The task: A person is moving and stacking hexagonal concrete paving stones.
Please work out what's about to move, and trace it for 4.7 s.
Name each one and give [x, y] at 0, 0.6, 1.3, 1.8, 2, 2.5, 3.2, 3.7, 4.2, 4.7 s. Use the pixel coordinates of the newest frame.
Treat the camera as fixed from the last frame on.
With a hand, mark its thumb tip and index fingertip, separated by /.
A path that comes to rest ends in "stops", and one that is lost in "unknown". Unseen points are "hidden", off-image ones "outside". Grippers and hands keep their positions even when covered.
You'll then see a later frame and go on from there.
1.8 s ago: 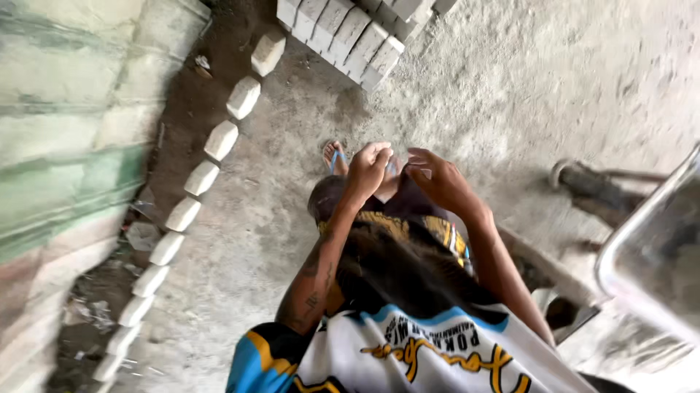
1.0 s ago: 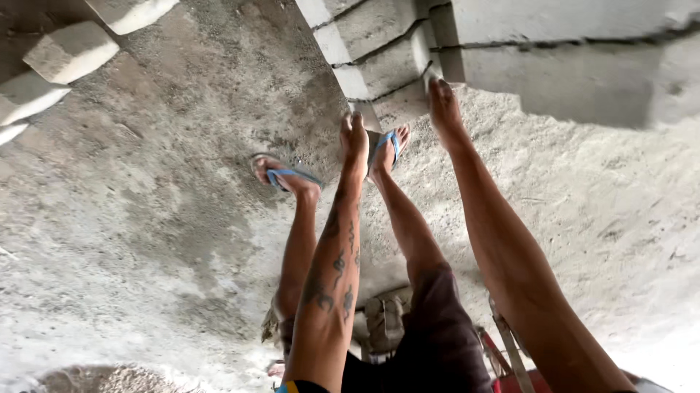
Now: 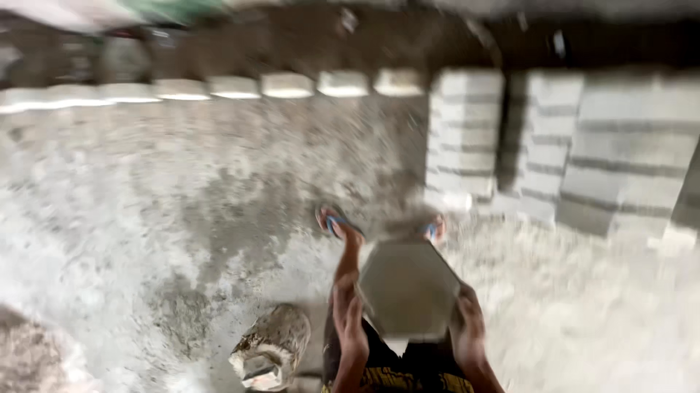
hexagonal concrete paving stone: [408, 288] [182, 366] outside outside outside outside outside outside outside outside
left hand: [358, 296]/[354, 275] outside outside outside outside outside outside outside outside outside
right hand: [462, 299]/[448, 279] [178, 309]/[204, 282] outside outside outside outside outside outside outside outside

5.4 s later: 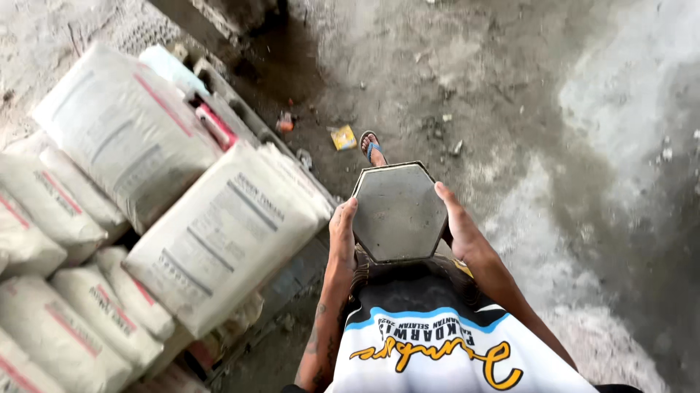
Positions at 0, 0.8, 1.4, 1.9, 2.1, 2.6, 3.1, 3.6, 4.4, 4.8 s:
hexagonal concrete paving stone: [398, 213] outside outside outside outside outside outside outside outside hidden
left hand: [353, 199]/[360, 205] outside outside outside outside outside outside outside outside unknown
right hand: [429, 181]/[420, 187] outside outside outside outside outside outside outside outside unknown

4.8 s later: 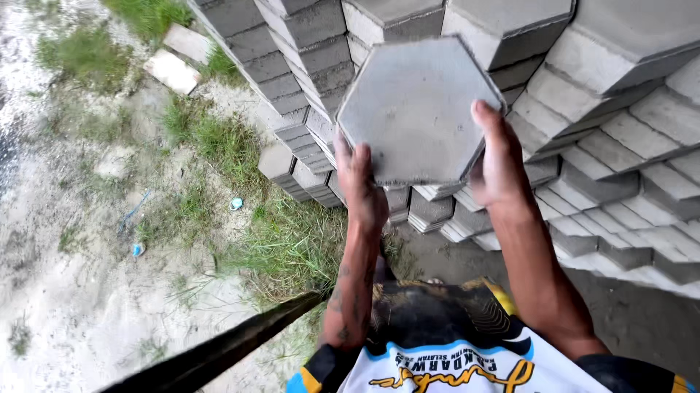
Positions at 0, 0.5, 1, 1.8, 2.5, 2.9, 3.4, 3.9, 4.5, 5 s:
hexagonal concrete paving stone: [419, 111] [390, 23] outside outside outside outside outside outside hidden hidden
left hand: [375, 131]/[345, 103] [347, 42]/[322, 56] [356, 54]/[367, 9] outside [367, 45]/[382, 13] [378, 85]/[382, 48] [374, 110]/[384, 75] [554, 274]/[578, 270] outside outside
right hand: [475, 98]/[466, 103] [380, 83]/[454, 37] [398, 27]/outside outside [378, 24]/[408, 12] [389, 81]/[400, 47] [408, 95]/[413, 63] [500, 251]/[487, 253] outside outside

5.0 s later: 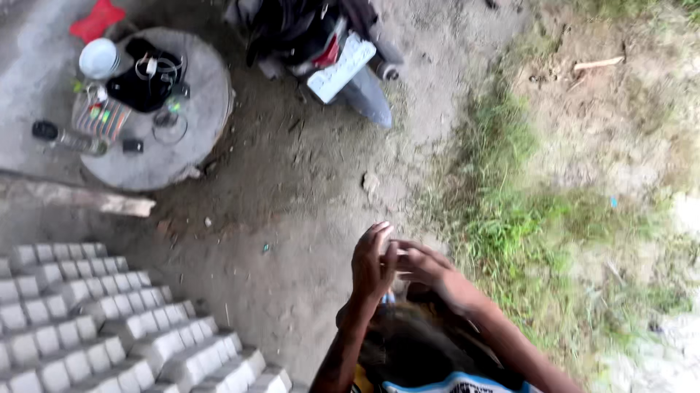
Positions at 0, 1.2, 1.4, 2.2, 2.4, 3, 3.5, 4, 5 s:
left hand: [393, 243]/[393, 227] outside outside outside outside outside outside outside outside
right hand: [410, 249]/[395, 242] outside outside outside outside outside outside outside outside

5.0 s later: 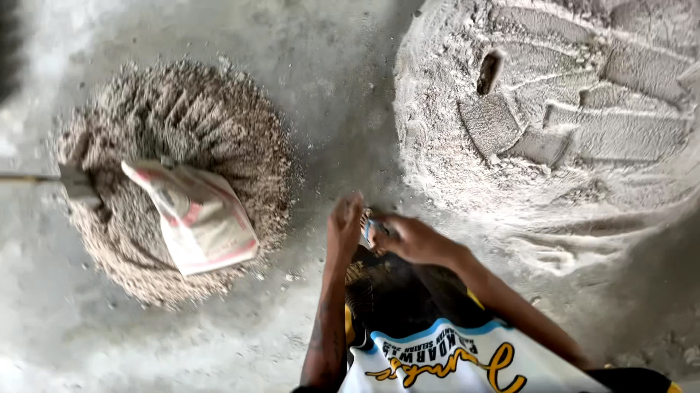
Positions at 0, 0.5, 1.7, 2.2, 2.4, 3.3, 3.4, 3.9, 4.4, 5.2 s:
left hand: [363, 197]/[369, 204] outside outside outside outside outside outside outside outside outside
right hand: [375, 235]/[369, 215] outside outside outside outside outside outside outside outside outside

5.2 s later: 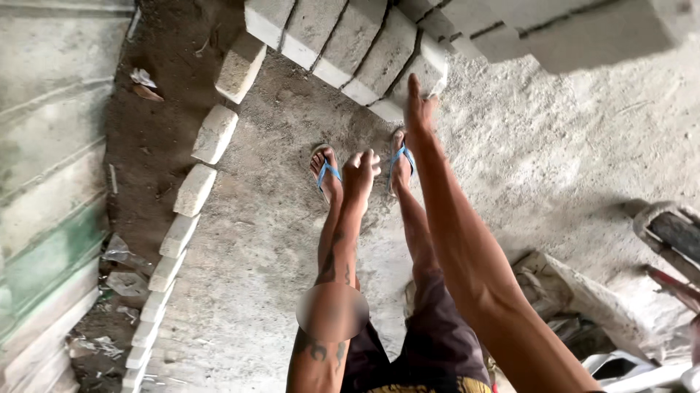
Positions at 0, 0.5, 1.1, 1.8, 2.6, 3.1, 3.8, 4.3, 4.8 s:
hexagonal concrete paving stone: [423, 70] [421, 60] [487, 163] outside outside outside outside outside outside
left hand: [370, 148]/[373, 150] [390, 154]/[388, 160] [388, 177]/[388, 182] outside outside outside outside outside outside
right hand: [410, 72]/[423, 87] [401, 68]/[429, 97] [453, 159]/[481, 151] outside outside outside outside outside outside

